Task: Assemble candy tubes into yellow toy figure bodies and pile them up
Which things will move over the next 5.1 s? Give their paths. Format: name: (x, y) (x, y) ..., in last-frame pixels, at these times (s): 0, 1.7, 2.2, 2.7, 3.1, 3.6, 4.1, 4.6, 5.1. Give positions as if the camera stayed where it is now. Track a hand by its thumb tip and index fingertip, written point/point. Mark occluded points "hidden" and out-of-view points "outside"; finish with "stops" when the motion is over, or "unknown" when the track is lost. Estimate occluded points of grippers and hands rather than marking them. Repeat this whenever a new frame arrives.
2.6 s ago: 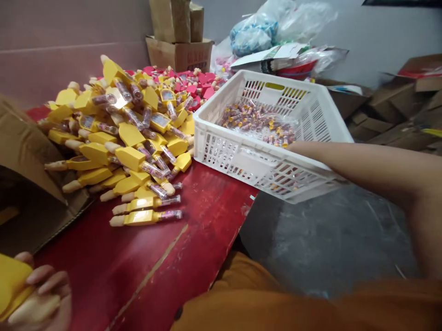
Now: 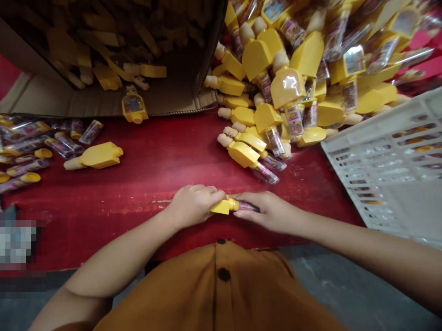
yellow toy figure body: (99, 156) hidden (145, 144) (223, 208) (221, 221) (225, 219) (227, 221) (223, 211) (219, 206)
clear candy tube with yellow cap: hidden hidden hidden (299, 210) (243, 223) (245, 222) (250, 220) (242, 207) (241, 204)

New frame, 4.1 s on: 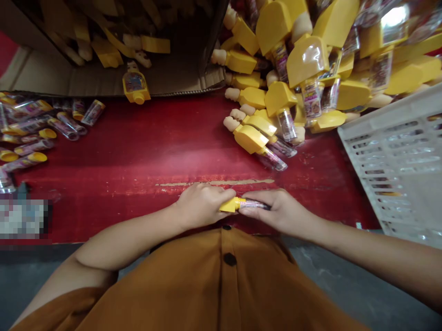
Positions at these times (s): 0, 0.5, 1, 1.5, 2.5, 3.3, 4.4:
yellow toy figure body: (229, 205) (226, 195) (223, 190) (218, 186) (216, 197) (239, 263) (237, 225)
clear candy tube with yellow cap: (253, 205) (245, 193) (244, 190) (245, 185) (255, 179) (266, 263) (271, 229)
left hand: (238, 211)/(230, 199) (221, 189)/(222, 189) (222, 191)/(221, 187) (224, 194)/(219, 185) (236, 199)/(233, 196) (269, 288)/(258, 267) (247, 253)/(240, 207)
right hand: (243, 209)/(238, 204) (237, 194)/(238, 200) (237, 198)/(237, 186) (257, 173)/(241, 172) (261, 180)/(260, 166) (271, 269)/(269, 255) (271, 236)/(266, 220)

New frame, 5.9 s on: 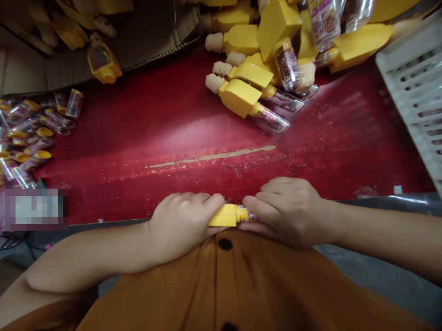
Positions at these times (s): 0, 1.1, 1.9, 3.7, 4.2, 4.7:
yellow toy figure body: (222, 216) (176, 128) (176, 134) hidden hidden hidden
clear candy tube with yellow cap: (247, 215) (194, 164) (196, 165) hidden hidden hidden
left hand: (230, 223)/(210, 211) (172, 113)/(182, 110) (158, 108)/(178, 108) (180, 106)/(187, 108) unknown
right hand: (242, 222)/(251, 206) (198, 169)/(194, 160) (198, 178)/(196, 171) (139, 23)/(126, 41) (31, 34)/(25, 22) (94, 79)/(86, 60)

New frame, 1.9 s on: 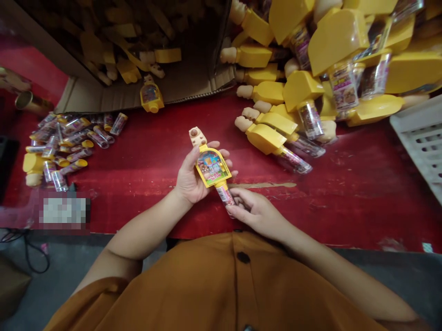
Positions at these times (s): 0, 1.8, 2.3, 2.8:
left hand: (201, 144)/(217, 145) (213, 139)/(221, 142) unknown
right hand: (226, 208)/(221, 198) (207, 90)/(190, 97) (102, 70)/(99, 61) (142, 107)/(138, 92)

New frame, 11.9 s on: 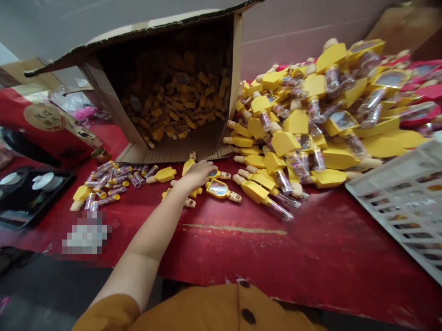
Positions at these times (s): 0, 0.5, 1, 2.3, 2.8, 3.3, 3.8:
yellow toy figure body: (213, 173) (213, 164) (215, 182) (221, 186) stops
clear candy tube with yellow cap: hidden hidden (274, 226) (245, 211) (242, 213) (243, 210) (240, 213)
left hand: (207, 178)/(216, 167) (206, 153)/(218, 154) (212, 166)/(212, 165) (219, 177)/(217, 173) (222, 180)/(219, 173) stops

